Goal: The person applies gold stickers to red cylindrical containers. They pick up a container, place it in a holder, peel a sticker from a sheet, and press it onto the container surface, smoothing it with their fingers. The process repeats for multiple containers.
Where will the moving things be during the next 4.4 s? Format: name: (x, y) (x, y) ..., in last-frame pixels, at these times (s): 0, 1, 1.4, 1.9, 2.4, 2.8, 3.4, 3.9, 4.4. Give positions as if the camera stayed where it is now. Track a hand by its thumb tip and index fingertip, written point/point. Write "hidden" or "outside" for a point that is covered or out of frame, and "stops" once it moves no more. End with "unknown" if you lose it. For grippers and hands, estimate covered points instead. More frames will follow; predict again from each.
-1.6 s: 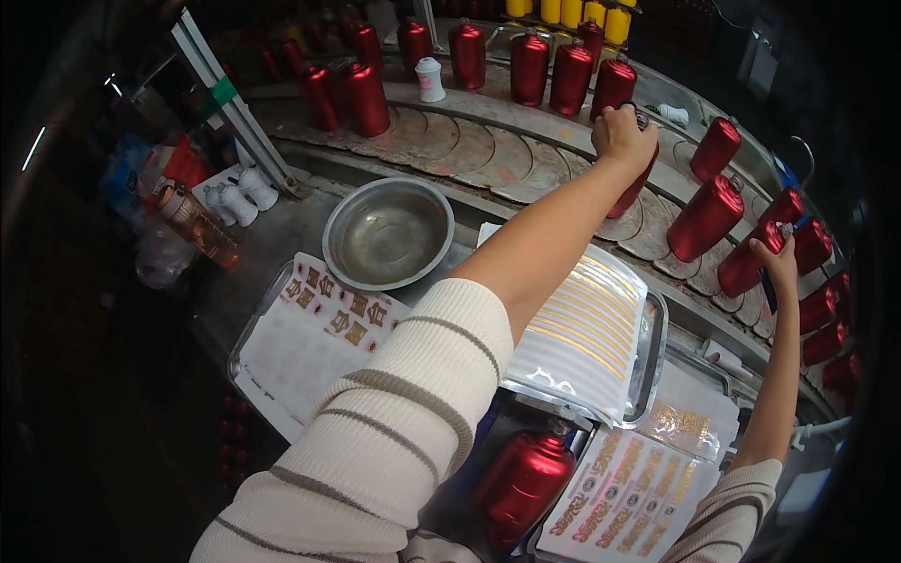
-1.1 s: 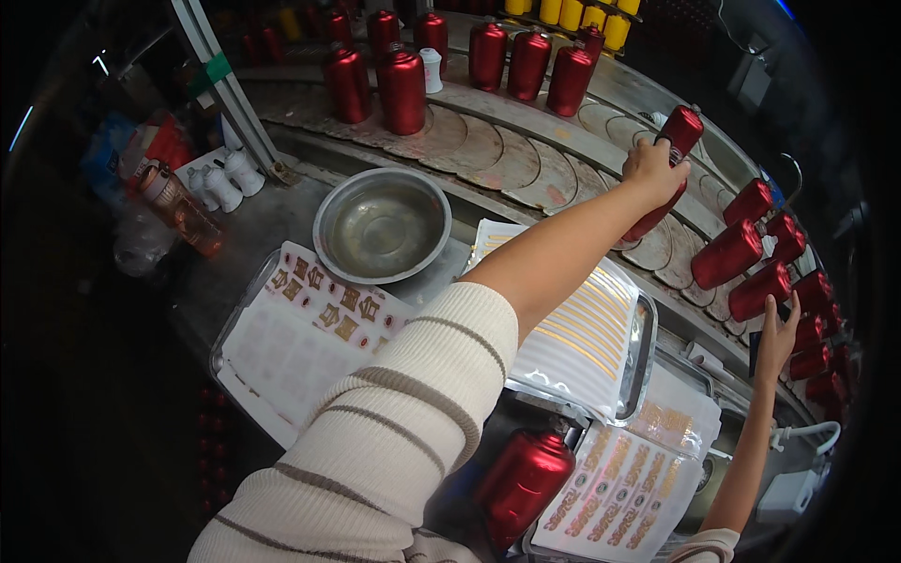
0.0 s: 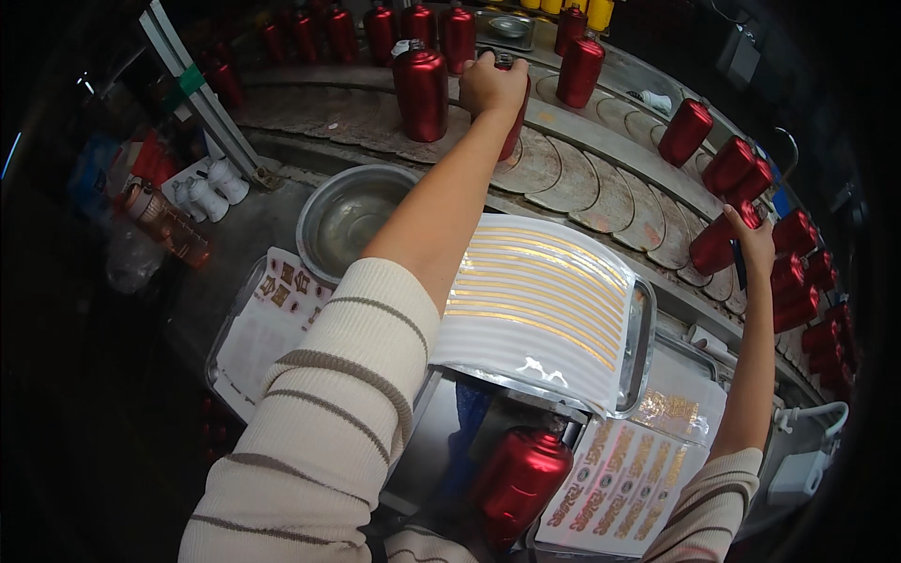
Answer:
red metallic bottle: (508, 113) (623, 360) (207, 222) (220, 216) (212, 237) stops
thin gold sticker strip: hidden hidden hidden hidden hidden hidden (468, 295) (667, 469) (474, 547)
blue plastic scraper: (739, 265) (682, 387) (657, 492) (638, 525) (620, 515) (620, 529) (642, 501) (697, 518) hidden
left hand: (521, 64)/(496, 69) (630, 347)/(618, 165) (267, 215)/(198, 182) (241, 218)/(192, 223) (409, 309)/(381, 301) (450, 292)/(420, 269) (434, 275)/(416, 269) (652, 484)/(682, 431) (442, 541)/(449, 512)
right hand: (729, 209)/(763, 217) (641, 300)/(676, 165) (658, 413)/(684, 344) (652, 474)/(658, 445) (630, 460)/(640, 437) (630, 480)/(642, 455) (651, 445)/(667, 410) (688, 475)/(678, 465) (499, 554)/(508, 555)

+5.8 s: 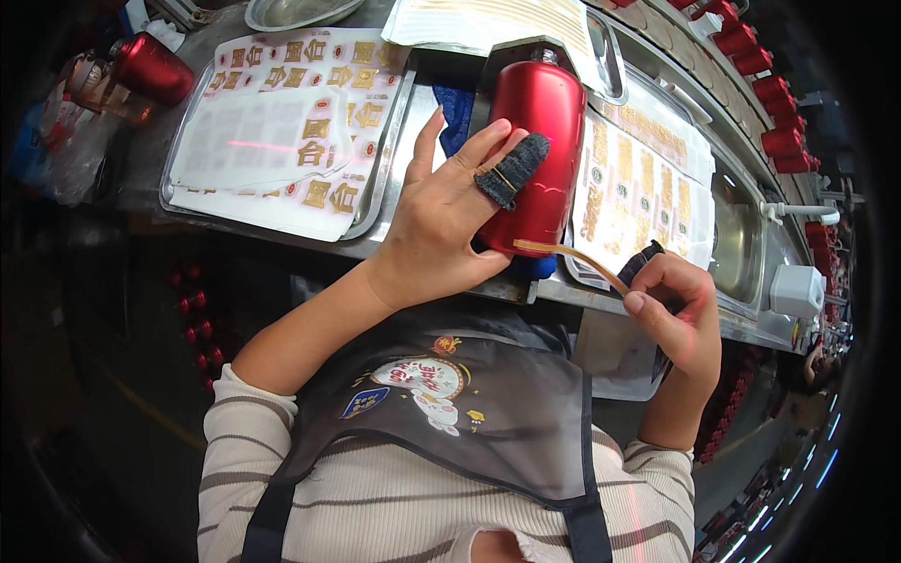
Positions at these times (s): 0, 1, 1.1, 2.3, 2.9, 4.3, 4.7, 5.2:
thin gold sticker strip: (570, 253) (531, 274) (536, 268) (554, 261) (562, 265) (543, 252) (537, 249) (526, 255)
blue plastic scraper: hidden hidden hidden (636, 348) (640, 353) (610, 320) (610, 327) (610, 337)
left hand: (502, 235)/(530, 163) (462, 266)/(466, 221) (467, 258)/(470, 206) (493, 236)/(473, 163) (500, 241)/(470, 162) (478, 276)/(506, 245) (518, 256)/(534, 191) (464, 276)/(477, 239)
right hand: (631, 304)/(636, 305) (590, 297)/(595, 299) (594, 294)/(599, 298) (620, 290)/(625, 296) (628, 291)/(632, 300) (589, 262)/(591, 269) (569, 266)/(575, 269) (589, 275)/(593, 280)

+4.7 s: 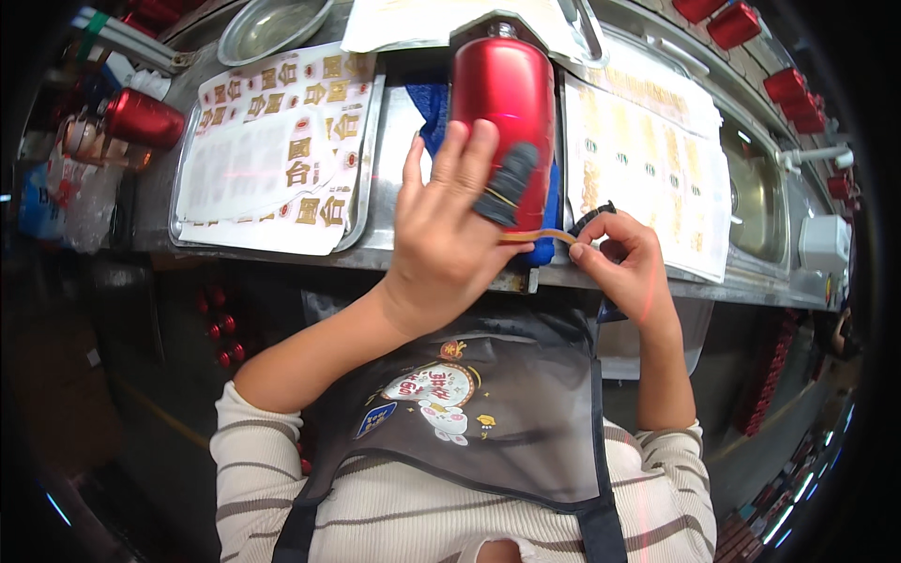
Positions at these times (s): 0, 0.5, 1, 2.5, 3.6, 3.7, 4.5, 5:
thin gold sticker strip: (538, 235) (526, 243) (556, 239) (504, 240) (503, 240) (503, 241) (497, 237) (514, 239)
blue plastic scraper: (627, 311) (626, 322) (604, 311) (586, 314) stops
left hand: (517, 245)/(520, 174) (466, 272)/(472, 233) (513, 243)/(525, 205) (468, 278)/(452, 237) (464, 268)/(450, 224) (465, 271)/(455, 233) (473, 264)/(456, 206) (464, 261)/(475, 230)
right hand: (577, 249)/(585, 251) (597, 257)/(602, 261) (570, 252)/(574, 252) (555, 246)/(558, 251) (548, 243)/(554, 247) (551, 242)/(553, 246) (543, 246)/(546, 246) (551, 246)/(553, 249)

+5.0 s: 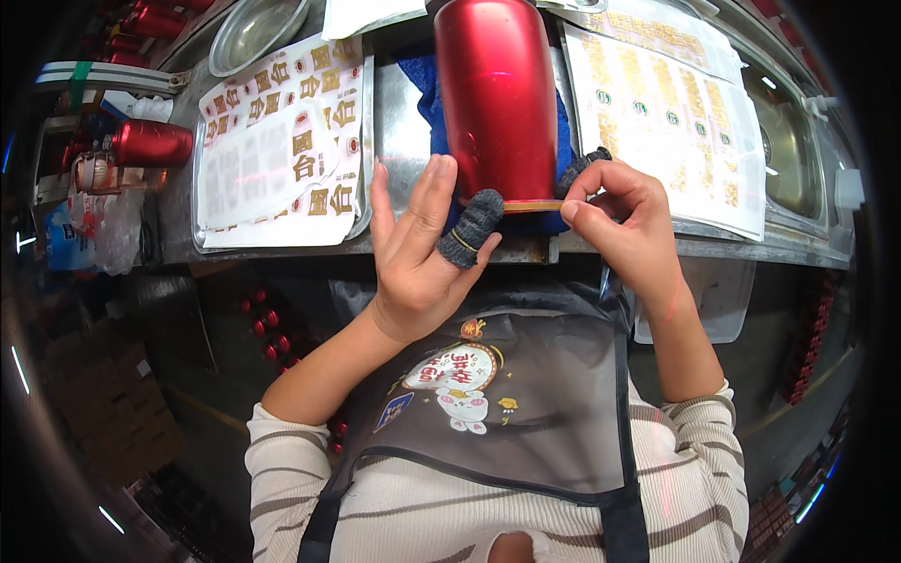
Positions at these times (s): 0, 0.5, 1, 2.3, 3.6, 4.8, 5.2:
red metallic bottle: (497, 103) (491, 97) (498, 101) (490, 101) (486, 93) (470, 114) (458, 122)
thin gold sticker strip: (527, 205) (524, 202) (511, 205) (500, 202) (511, 194) (484, 223) (474, 232)
blue plastic scraper: (605, 280) (599, 274) hidden hidden (576, 276) (641, 88) (579, 13)
left hand: (479, 234)/(481, 200) (513, 207)/(506, 145) (477, 250)/(462, 212) (496, 202)/(469, 136) (496, 222)/(530, 191) (463, 210)/(412, 133) (445, 220)/(393, 148)
right hand: (568, 208)/(570, 212) (558, 207)/(561, 207) (493, 214)/(560, 170) (523, 218)/(552, 172) (588, 206)/(579, 178) (622, 28)/(620, 26) outside

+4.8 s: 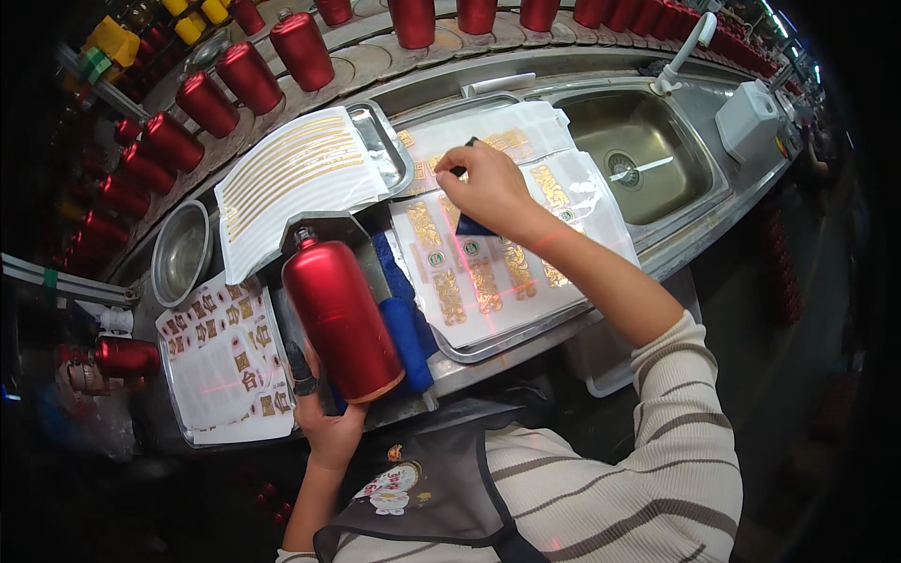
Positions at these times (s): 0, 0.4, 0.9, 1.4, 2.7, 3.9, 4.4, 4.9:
gold Chinese-character label sticker: hidden hidden hidden (441, 132) (427, 251) (398, 314) (353, 363) (353, 288)
blue plastic scraper: (473, 224) (422, 162) (459, 142) (473, 144) (519, 288) (491, 342) (429, 358) (406, 277)
left hand: (368, 382)/(312, 341) (359, 392)/(305, 353) (349, 399)/(289, 360) (349, 396)/(279, 356) (249, 243)/(234, 239) (218, 259)/(218, 265) (309, 323)/(308, 287) (359, 303)/(328, 301)
right hand: (439, 182)/(441, 176) (408, 138)/(410, 132) (442, 126)/(444, 111) (461, 109)/(450, 100) (442, 257)/(454, 246) (421, 319)/(418, 305) (368, 344)/(345, 329) (341, 240)/(337, 224)

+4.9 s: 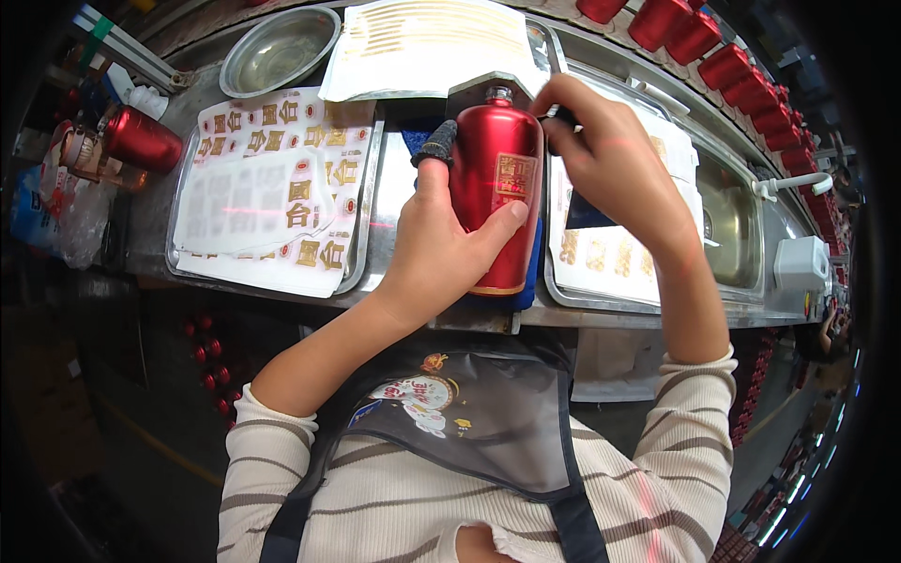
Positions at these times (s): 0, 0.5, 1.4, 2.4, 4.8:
thin gold sticker strip: (496, 290) (489, 290) (486, 292) (482, 296) (470, 297)
blue plastic scraper: (586, 213) (570, 263) (549, 277) (548, 283) (496, 261)
left hand: (517, 205)/(466, 181) (504, 182)/(478, 161) (497, 199)/(472, 185) (489, 203)/(476, 175) (459, 216)/(451, 201)
right hand: (540, 137)/(543, 120) (518, 178)/(548, 145) (511, 201)/(549, 148) (517, 198)/(550, 155) (519, 256)/(512, 255)

